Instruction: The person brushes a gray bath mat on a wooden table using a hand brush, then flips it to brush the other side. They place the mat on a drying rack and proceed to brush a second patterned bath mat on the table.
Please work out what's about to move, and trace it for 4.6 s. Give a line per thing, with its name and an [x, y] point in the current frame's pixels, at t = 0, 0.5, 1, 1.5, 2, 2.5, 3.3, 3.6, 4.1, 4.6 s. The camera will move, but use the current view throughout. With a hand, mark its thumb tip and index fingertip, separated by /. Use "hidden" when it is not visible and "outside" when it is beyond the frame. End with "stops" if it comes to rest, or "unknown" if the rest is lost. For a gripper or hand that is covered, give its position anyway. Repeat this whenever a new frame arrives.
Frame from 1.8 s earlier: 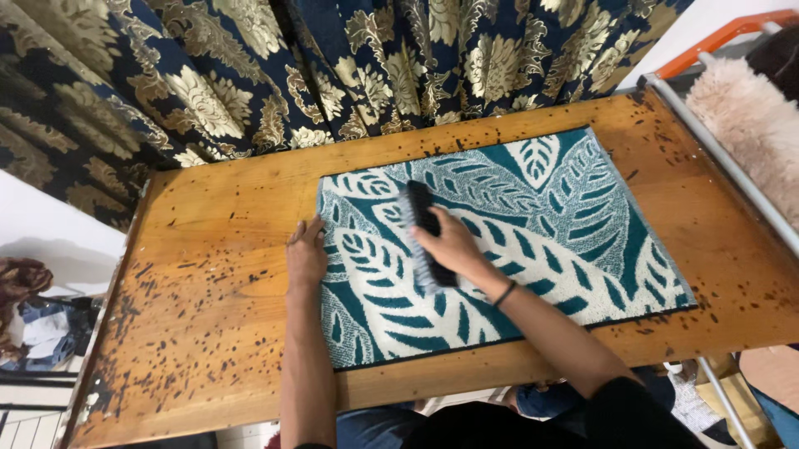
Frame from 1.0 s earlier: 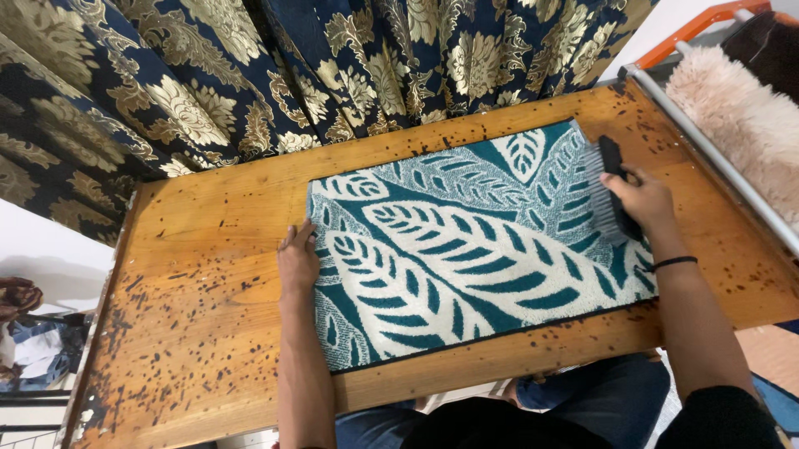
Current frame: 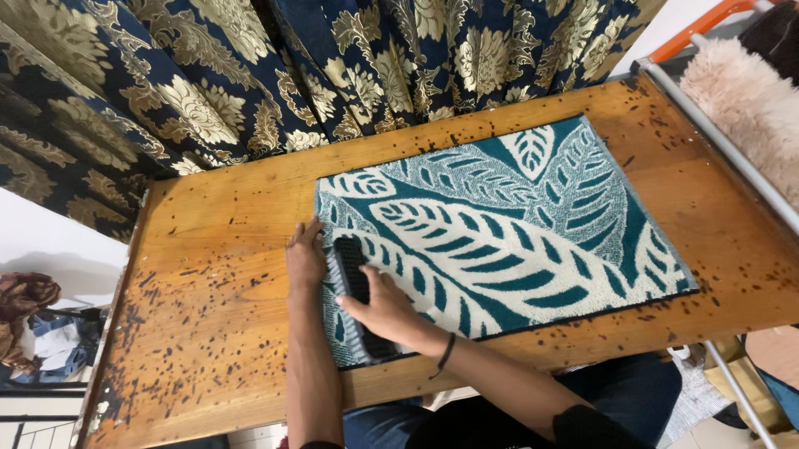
black hand brush with gray bristles: [358, 294] [466, 262] [603, 233] [585, 222] [343, 349] [421, 320] [660, 284] [694, 260] [352, 332] [349, 331]
right hand: [344, 302]/[367, 268] [450, 260]/[467, 232] [592, 227]/[606, 202] [571, 217]/[591, 200] [327, 358]/[356, 310] [406, 328]/[424, 288] [652, 276]/[673, 256] [667, 246]/[715, 236] [343, 337]/[367, 295] [336, 332]/[361, 296]

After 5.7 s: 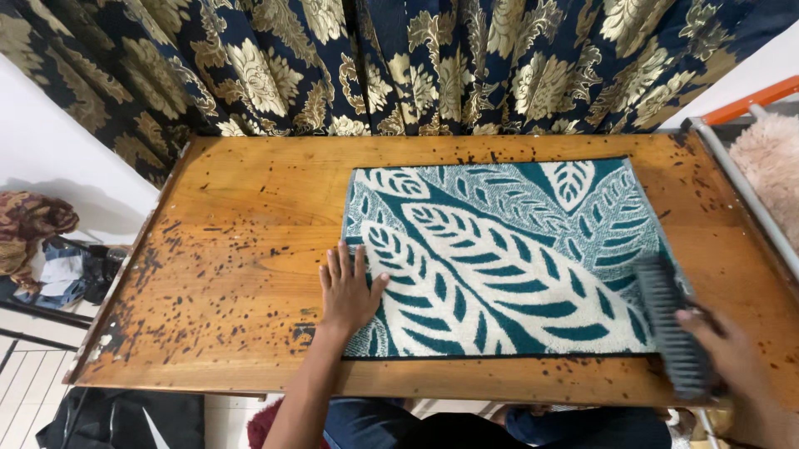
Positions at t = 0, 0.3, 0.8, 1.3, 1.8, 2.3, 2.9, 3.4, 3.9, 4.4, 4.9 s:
black hand brush with gray bristles: [673, 327] [674, 287] [371, 288] [393, 284] [542, 279] [678, 283] [391, 265] [407, 255] [559, 243] [673, 250] [432, 223]
left hand: [387, 273]/[357, 246] [383, 272]/[354, 247] [347, 284]/[344, 250] [344, 272]/[346, 250] [342, 272]/[346, 249] [343, 270]/[348, 249] [342, 263]/[338, 243] [343, 263]/[340, 247] [338, 268]/[346, 246] [354, 258]/[354, 247] [354, 246]/[349, 231]
right hand: [685, 314]/[689, 304] [675, 279]/[697, 275] [359, 287]/[381, 260] [379, 283]/[406, 258] [532, 272]/[544, 254] [670, 271]/[692, 259] [385, 262]/[401, 243] [393, 249]/[413, 236] [549, 233]/[566, 223] [661, 234]/[685, 232] [424, 222]/[442, 202]

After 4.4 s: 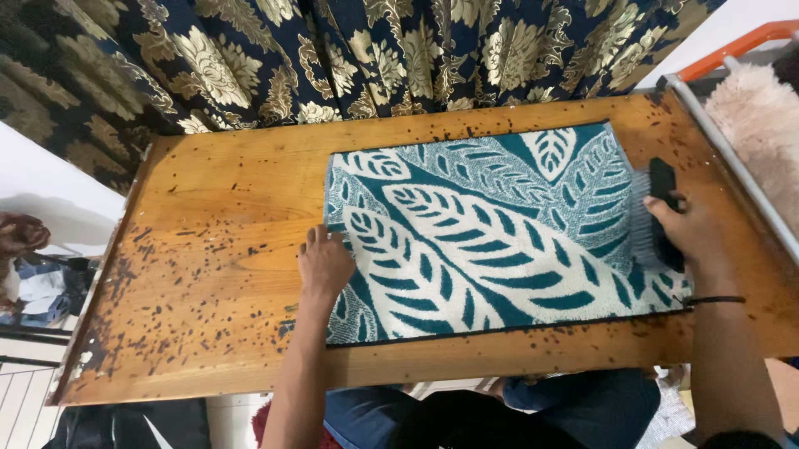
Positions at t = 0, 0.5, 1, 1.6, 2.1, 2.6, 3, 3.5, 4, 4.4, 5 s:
black hand brush with gray bristles: [659, 215] [414, 208] [379, 212] [588, 198] [591, 178] [343, 191] [391, 185] [503, 172] [611, 168] [606, 146] [369, 344]
left hand: [338, 251]/[337, 239] [338, 238]/[330, 223] [348, 232]/[335, 217] [352, 232]/[340, 215] [351, 219]/[339, 213] [344, 221]/[335, 208] [340, 220]/[335, 211] [341, 223]/[336, 209] [339, 219]/[336, 210] [330, 224]/[335, 216] [325, 237]/[321, 216]
right hand: [647, 199]/[670, 195] [406, 207]/[423, 185] [369, 205]/[389, 190] [581, 185]/[596, 182] [573, 173]/[604, 156] [331, 190]/[348, 165] [378, 183]/[394, 170] [491, 166]/[508, 156] [600, 159]/[617, 155] [589, 157]/[610, 125] [400, 350]/[373, 332]

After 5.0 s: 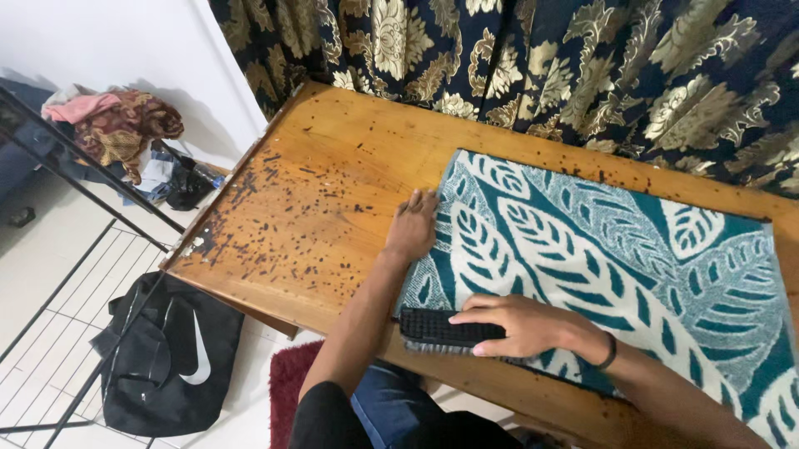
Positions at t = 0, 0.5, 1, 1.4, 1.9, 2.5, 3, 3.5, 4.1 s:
black hand brush with gray bristles: [452, 331] [483, 280] [504, 249] [472, 299] [484, 255] [501, 164] [493, 223] [500, 320] [534, 203]
left hand: [433, 216]/[436, 196] [426, 224]/[434, 200] [426, 247]/[402, 217] [463, 320]/[394, 271] [468, 328]/[388, 276] [465, 331]/[446, 290] [485, 336]/[408, 286] [497, 350]/[411, 296] [499, 354]/[410, 300]
right hand: [481, 350]/[457, 321] [487, 289]/[470, 269] [519, 252]/[497, 236] [483, 306]/[462, 283] [490, 264]/[476, 241] [502, 170]/[499, 152] [509, 249]/[497, 218] [517, 340]/[494, 309] [540, 211]/[531, 194]

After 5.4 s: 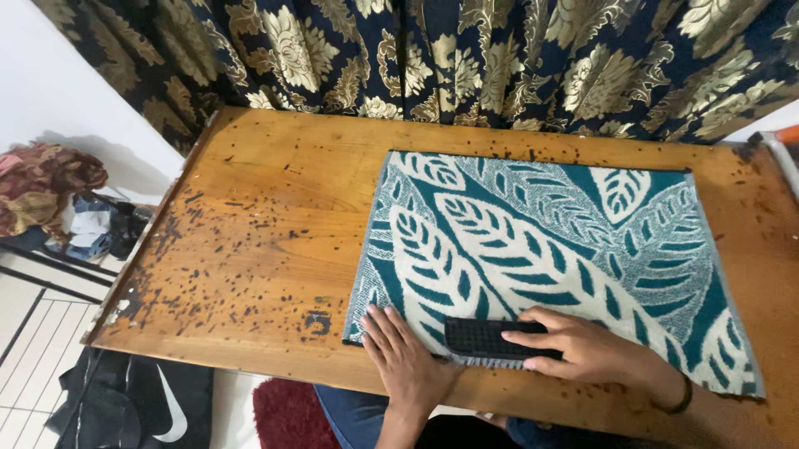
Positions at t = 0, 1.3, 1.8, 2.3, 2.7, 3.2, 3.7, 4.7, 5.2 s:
black hand brush with gray bristles: [502, 342] [513, 142] [557, 271] [553, 335] [550, 250] [557, 155] [622, 233] [600, 242] [585, 168]
left hand: [472, 353]/[383, 306] [473, 356]/[382, 310] [539, 350]/[458, 303] [548, 367]/[460, 311] [548, 367]/[459, 313] [547, 367]/[531, 313] [602, 422]/[626, 384] outside/[635, 404] [607, 422]/[628, 391]
right hand: [528, 364]/[502, 337] [520, 162]/[515, 144] [583, 301]/[562, 270] [578, 352]/[553, 325] [569, 264]/[549, 243] [562, 163]/[559, 149] [645, 260]/[627, 231] [624, 256]/[609, 235] [598, 178]/[599, 160]

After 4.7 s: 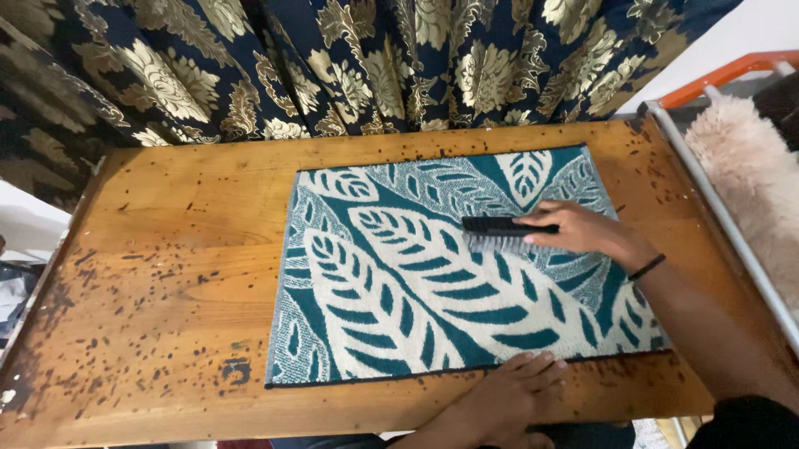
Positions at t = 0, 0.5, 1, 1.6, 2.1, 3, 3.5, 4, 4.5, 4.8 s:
black hand brush with gray bristles: [509, 233] [486, 164] [557, 264] [555, 286] [529, 162] [594, 293] [572, 214] [555, 138] [602, 228] [597, 315]
left hand: [547, 446]/[560, 383] [538, 406]/[551, 372] [526, 337]/[463, 273] [531, 356]/[453, 276] [528, 356]/[452, 276] [609, 414]/[632, 356] [605, 411]/[633, 361] [599, 397]/[632, 371] [612, 412]/[632, 363] [613, 411]/[629, 372]
right hand: [530, 243]/[517, 225] [498, 172]/[498, 154] [578, 287]/[558, 254] [579, 297]/[556, 271] [537, 171]/[535, 157] [622, 311]/[604, 281] [590, 224]/[580, 206] [562, 152]/[566, 131] [623, 248]/[605, 219] [624, 323]/[602, 300]

